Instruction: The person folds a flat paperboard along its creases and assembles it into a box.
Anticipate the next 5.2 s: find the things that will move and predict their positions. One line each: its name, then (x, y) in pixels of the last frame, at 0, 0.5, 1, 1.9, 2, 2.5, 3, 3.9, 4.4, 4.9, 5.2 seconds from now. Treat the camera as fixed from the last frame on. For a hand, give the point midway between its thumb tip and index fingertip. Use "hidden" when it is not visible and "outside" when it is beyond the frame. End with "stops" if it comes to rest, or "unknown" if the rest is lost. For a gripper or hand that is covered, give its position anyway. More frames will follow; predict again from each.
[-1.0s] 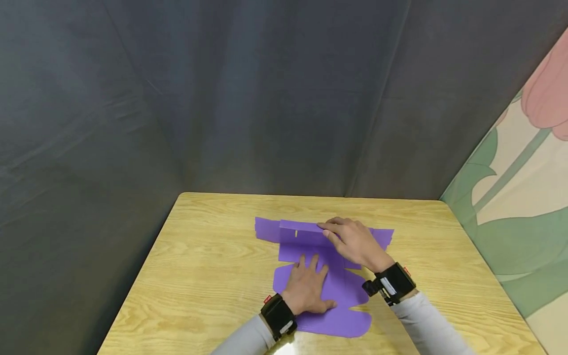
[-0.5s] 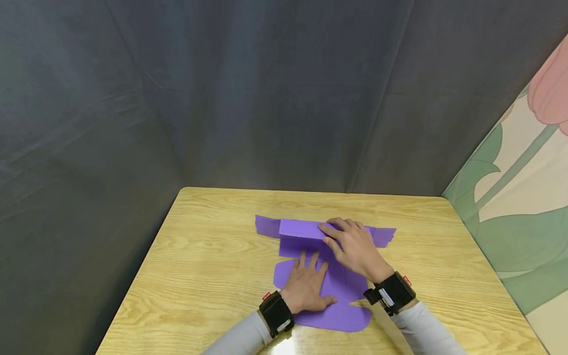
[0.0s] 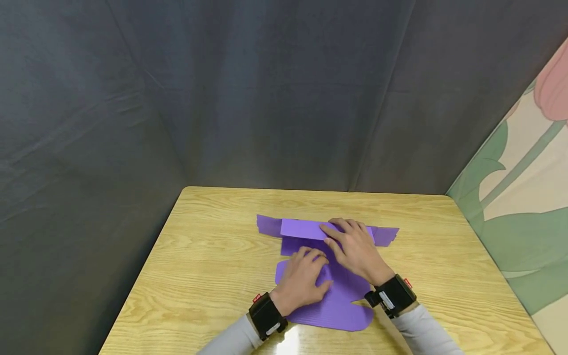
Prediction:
left hand: (335, 271) (307, 236) stops

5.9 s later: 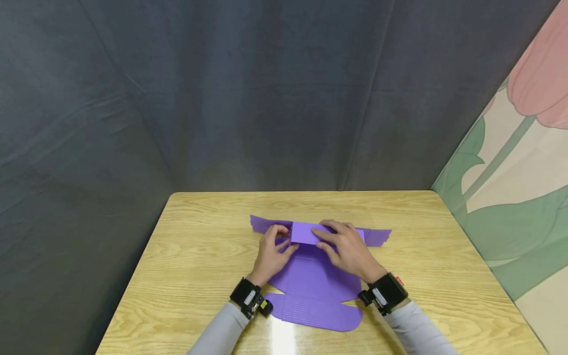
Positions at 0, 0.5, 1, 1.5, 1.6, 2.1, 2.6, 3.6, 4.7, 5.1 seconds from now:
left hand: (300, 240) (290, 244) (285, 237) (290, 237) (290, 237) (293, 236) (298, 239) (301, 240) (295, 237) (292, 231)

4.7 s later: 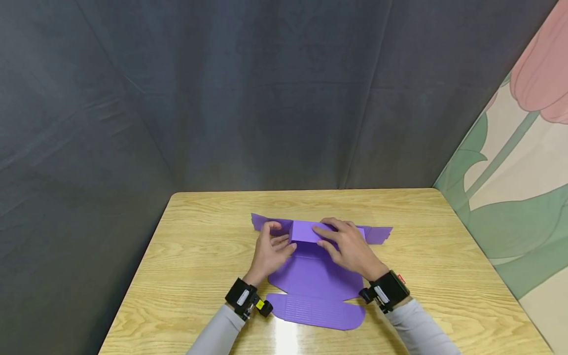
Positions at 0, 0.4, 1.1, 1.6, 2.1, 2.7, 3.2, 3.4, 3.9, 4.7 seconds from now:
left hand: (295, 236) (292, 230) (280, 231) (286, 232) (288, 233) (290, 238) (294, 241) (295, 243) (301, 240) (302, 240)

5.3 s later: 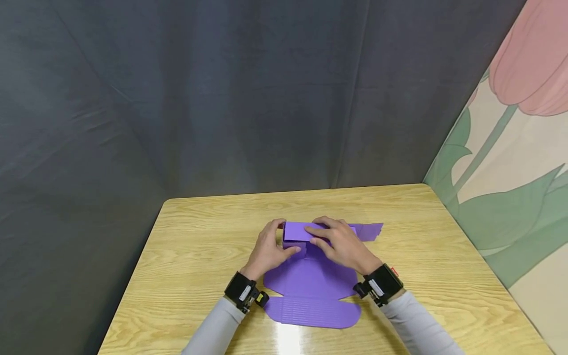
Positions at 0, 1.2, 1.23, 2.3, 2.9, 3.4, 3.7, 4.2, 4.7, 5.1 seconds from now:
left hand: (299, 234) (295, 232) (295, 232) (293, 233) (294, 232) (295, 231) (305, 230) (328, 236) stops
right hand: (314, 235) (314, 235) (314, 235) (313, 236) (313, 235) (313, 235) (314, 235) (329, 236) (350, 241) (351, 239)

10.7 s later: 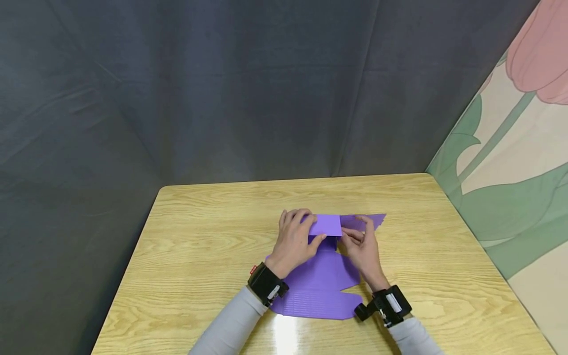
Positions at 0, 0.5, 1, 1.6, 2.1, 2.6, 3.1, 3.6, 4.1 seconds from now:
left hand: (327, 227) (327, 228) (327, 227) (327, 227) (326, 226) (320, 224) (299, 222) (296, 220) (295, 218)
right hand: (354, 226) (356, 226) (358, 228) (363, 227) (368, 231) (357, 238) (353, 238) (346, 236) (347, 239)

